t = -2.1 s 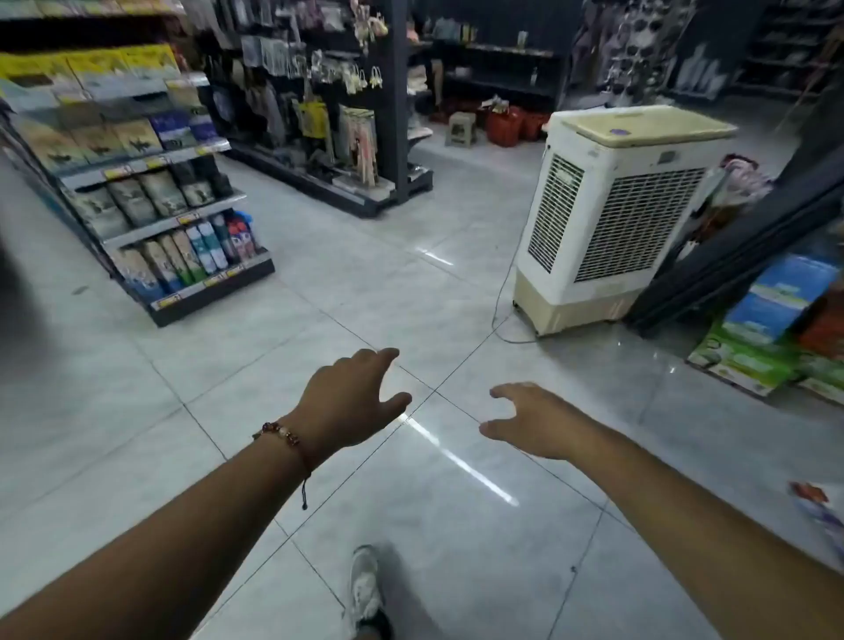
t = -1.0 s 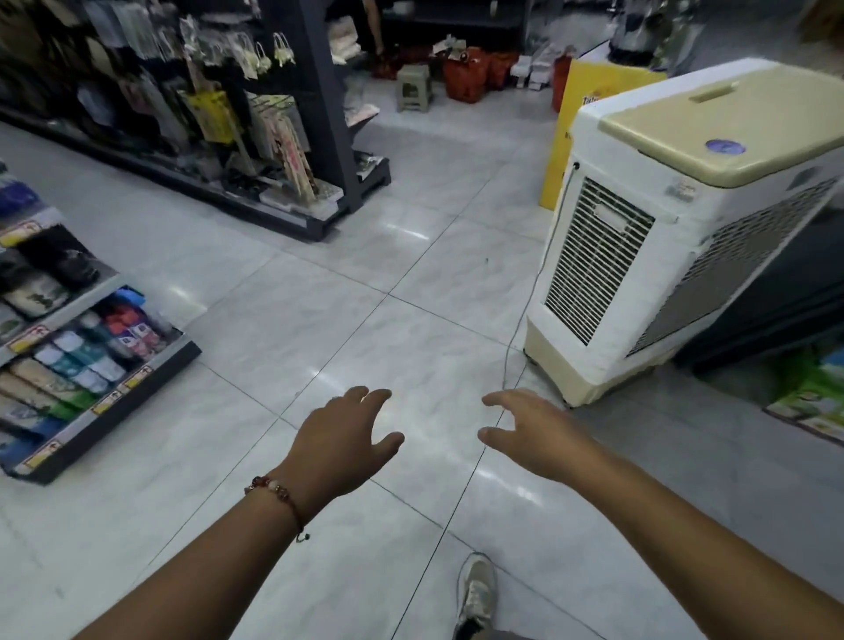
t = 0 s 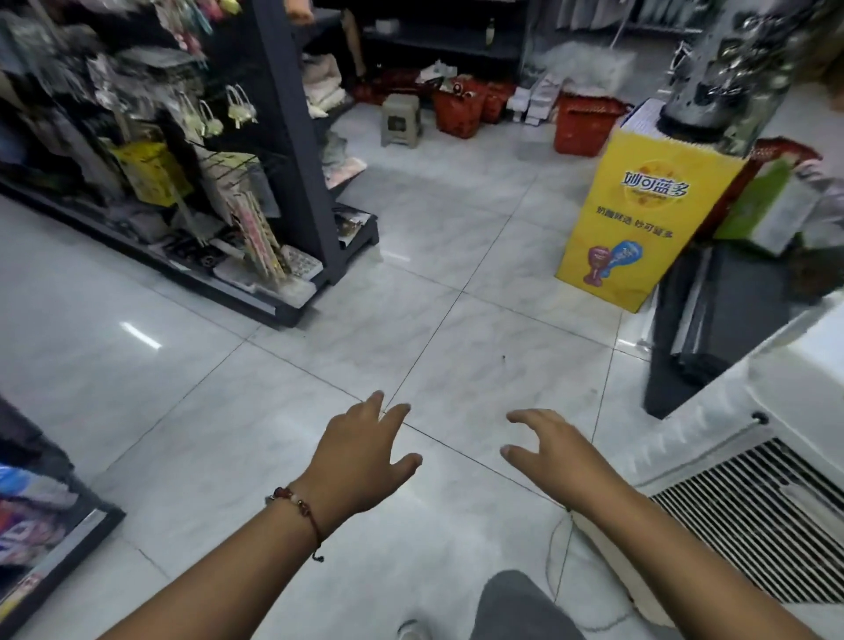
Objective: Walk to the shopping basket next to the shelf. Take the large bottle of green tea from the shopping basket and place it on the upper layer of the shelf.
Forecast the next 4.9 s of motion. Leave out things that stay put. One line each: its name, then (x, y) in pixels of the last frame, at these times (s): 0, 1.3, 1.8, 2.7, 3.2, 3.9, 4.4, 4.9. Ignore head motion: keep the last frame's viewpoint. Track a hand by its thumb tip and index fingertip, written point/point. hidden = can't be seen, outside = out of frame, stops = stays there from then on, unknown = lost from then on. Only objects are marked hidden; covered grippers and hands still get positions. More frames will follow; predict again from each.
left hand: (421, 448)/(408, 393) (427, 128)/(422, 121) (429, 54)/(424, 46) (432, 26)/(425, 24) (420, 8)/(416, 6) outside (424, 7)/(428, 7) (439, 32)/(442, 34)
right hand: (501, 443)/(504, 409) (462, 126)/(465, 124) (451, 54)/(454, 52) (448, 25)/(447, 24) (434, 10)/(435, 10) (432, 4)/(435, 4) (431, 13)/(439, 13) (444, 37)/(450, 39)

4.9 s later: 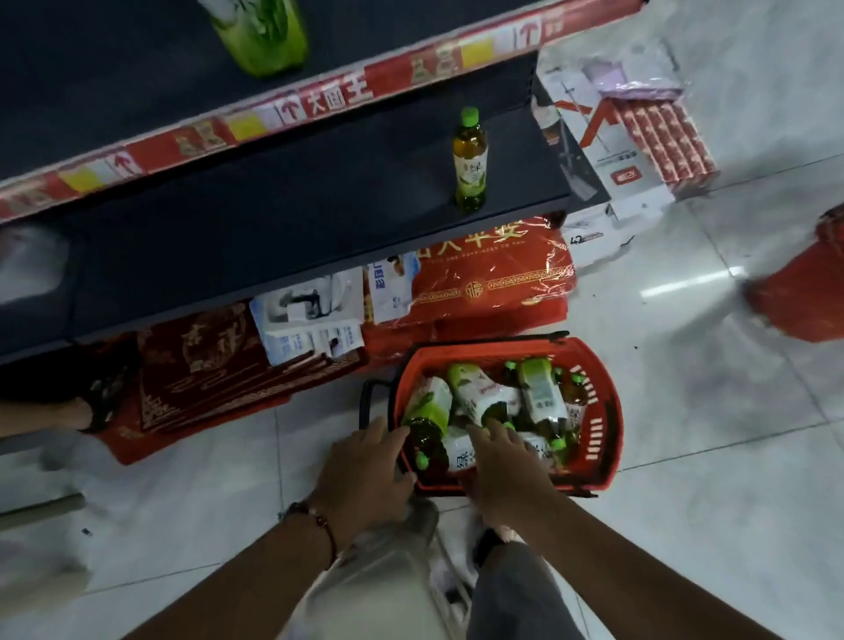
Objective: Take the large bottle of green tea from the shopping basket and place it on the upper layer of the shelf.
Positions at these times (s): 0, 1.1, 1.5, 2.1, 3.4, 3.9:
large green tea bottle: (426, 414) (415, 408) (348, 415) (100, 353) (118, 4) (113, 12)
left hand: (418, 470)/(406, 416) (403, 418)/(408, 398) (336, 440)/(354, 394) (133, 355)/(83, 301) (173, 53)/outside (186, 170)/(144, 110)
right hand: (460, 473)/(468, 421) (405, 395)/(419, 408) (340, 416)/(359, 393) (112, 371)/(109, 346) (134, 76)/(169, 24) (218, 213)/(186, 136)

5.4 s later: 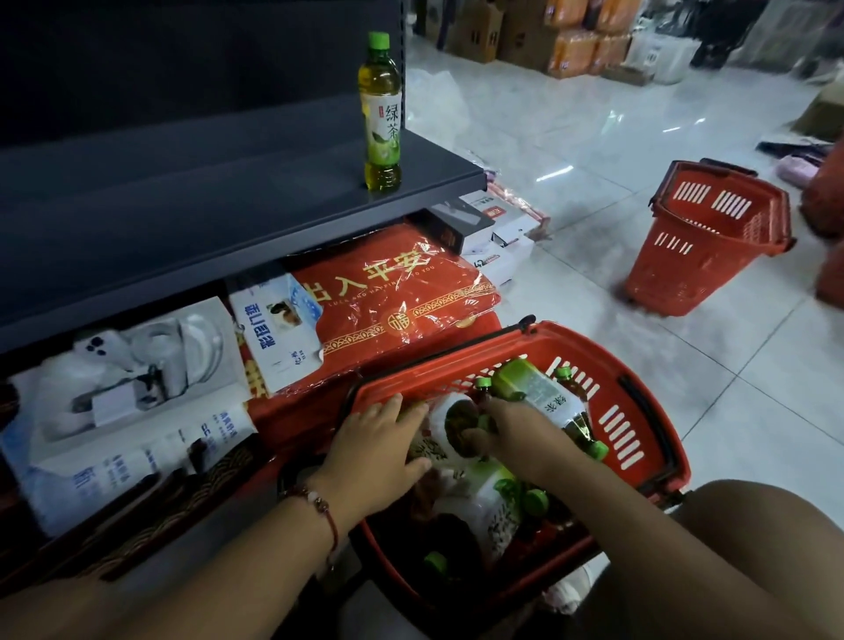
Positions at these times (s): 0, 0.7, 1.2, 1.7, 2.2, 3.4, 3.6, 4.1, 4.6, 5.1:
large green tea bottle: (451, 426) (386, 402) outside hidden outside hidden hidden hidden hidden hidden
large green tea bottle: (472, 512) (472, 512) (472, 512) (472, 512) (472, 512) (472, 512) (472, 512) (437, 510) (442, 443) (230, 416)
left hand: (433, 455)/(427, 392) (412, 433)/(388, 384) outside unknown
right hand: (464, 431)/(477, 419) (411, 396)/(428, 327) outside unknown

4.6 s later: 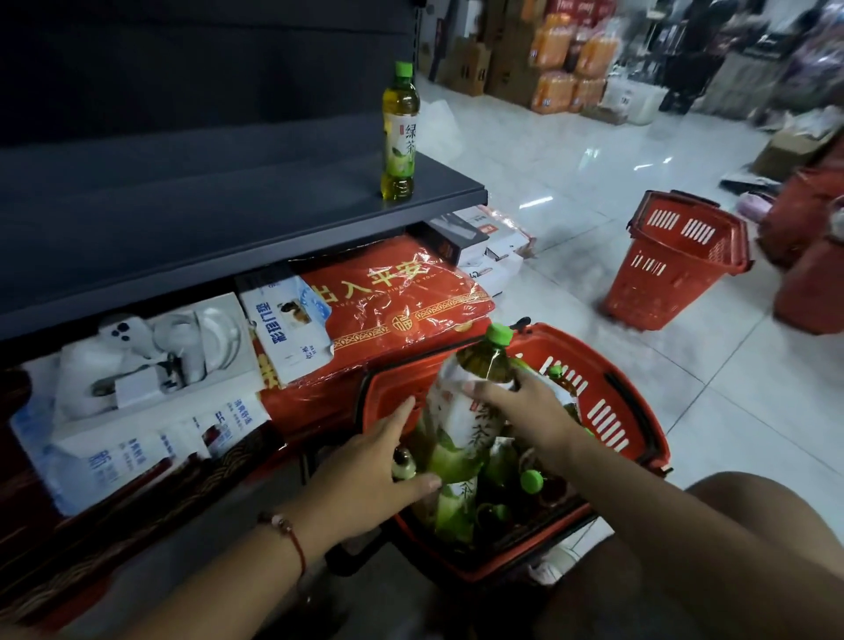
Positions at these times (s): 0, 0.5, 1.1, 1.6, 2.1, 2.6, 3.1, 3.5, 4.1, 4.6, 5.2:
large green tea bottle: (462, 412) (275, 368) outside hidden outside outside outside stops
large green tea bottle: (568, 462) (568, 462) (568, 462) (568, 462) (568, 462) (568, 462) (568, 462) (568, 462) (568, 462) (573, 447) (563, 432)
left hand: (446, 476)/(417, 386) (327, 420)/(303, 354) outside unknown
right hand: (460, 389)/(472, 375) (329, 341)/(338, 308) outside unknown

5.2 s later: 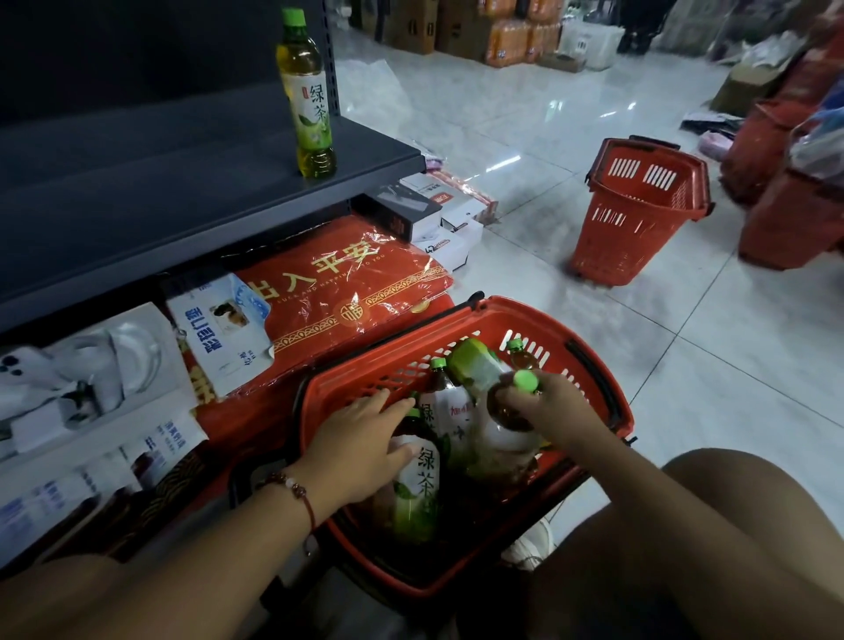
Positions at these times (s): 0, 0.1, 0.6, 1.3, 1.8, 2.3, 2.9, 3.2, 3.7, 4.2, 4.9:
large green tea bottle: (504, 429) (475, 422) (335, 400) hidden hidden hidden hidden hidden hidden hidden hidden
large green tea bottle: (413, 482) (413, 482) (413, 482) (413, 482) (413, 482) (413, 482) (413, 482) (413, 482) (394, 453) (388, 464) outside
left hand: (422, 439)/(416, 387) (429, 449)/(418, 385) (361, 447)/(309, 355) unknown
right hand: (496, 393)/(499, 391) (496, 365)/(490, 372) (376, 319)/(368, 342) unknown

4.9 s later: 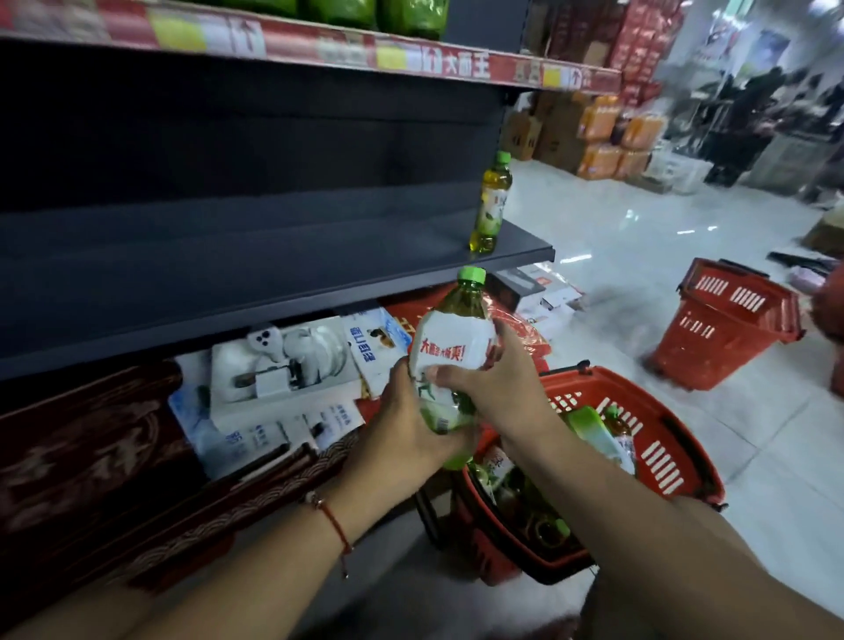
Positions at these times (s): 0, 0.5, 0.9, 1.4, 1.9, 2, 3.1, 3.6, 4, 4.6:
large green tea bottle: (451, 367) (213, 335) outside hidden outside outside outside hidden hidden hidden
left hand: (487, 434)/(441, 364) (256, 389)/(246, 341) outside outside outside outside (343, 385)/(341, 329) (539, 466)/(543, 415) (558, 460)/(559, 420) (549, 460)/(546, 423)
right hand: (420, 364)/(461, 330) (371, 353)/(349, 315) (44, 146)/outside outside outside outside (430, 367)/(421, 304) (612, 483)/(588, 441) (603, 482)/(578, 464) (550, 470)/(565, 455)

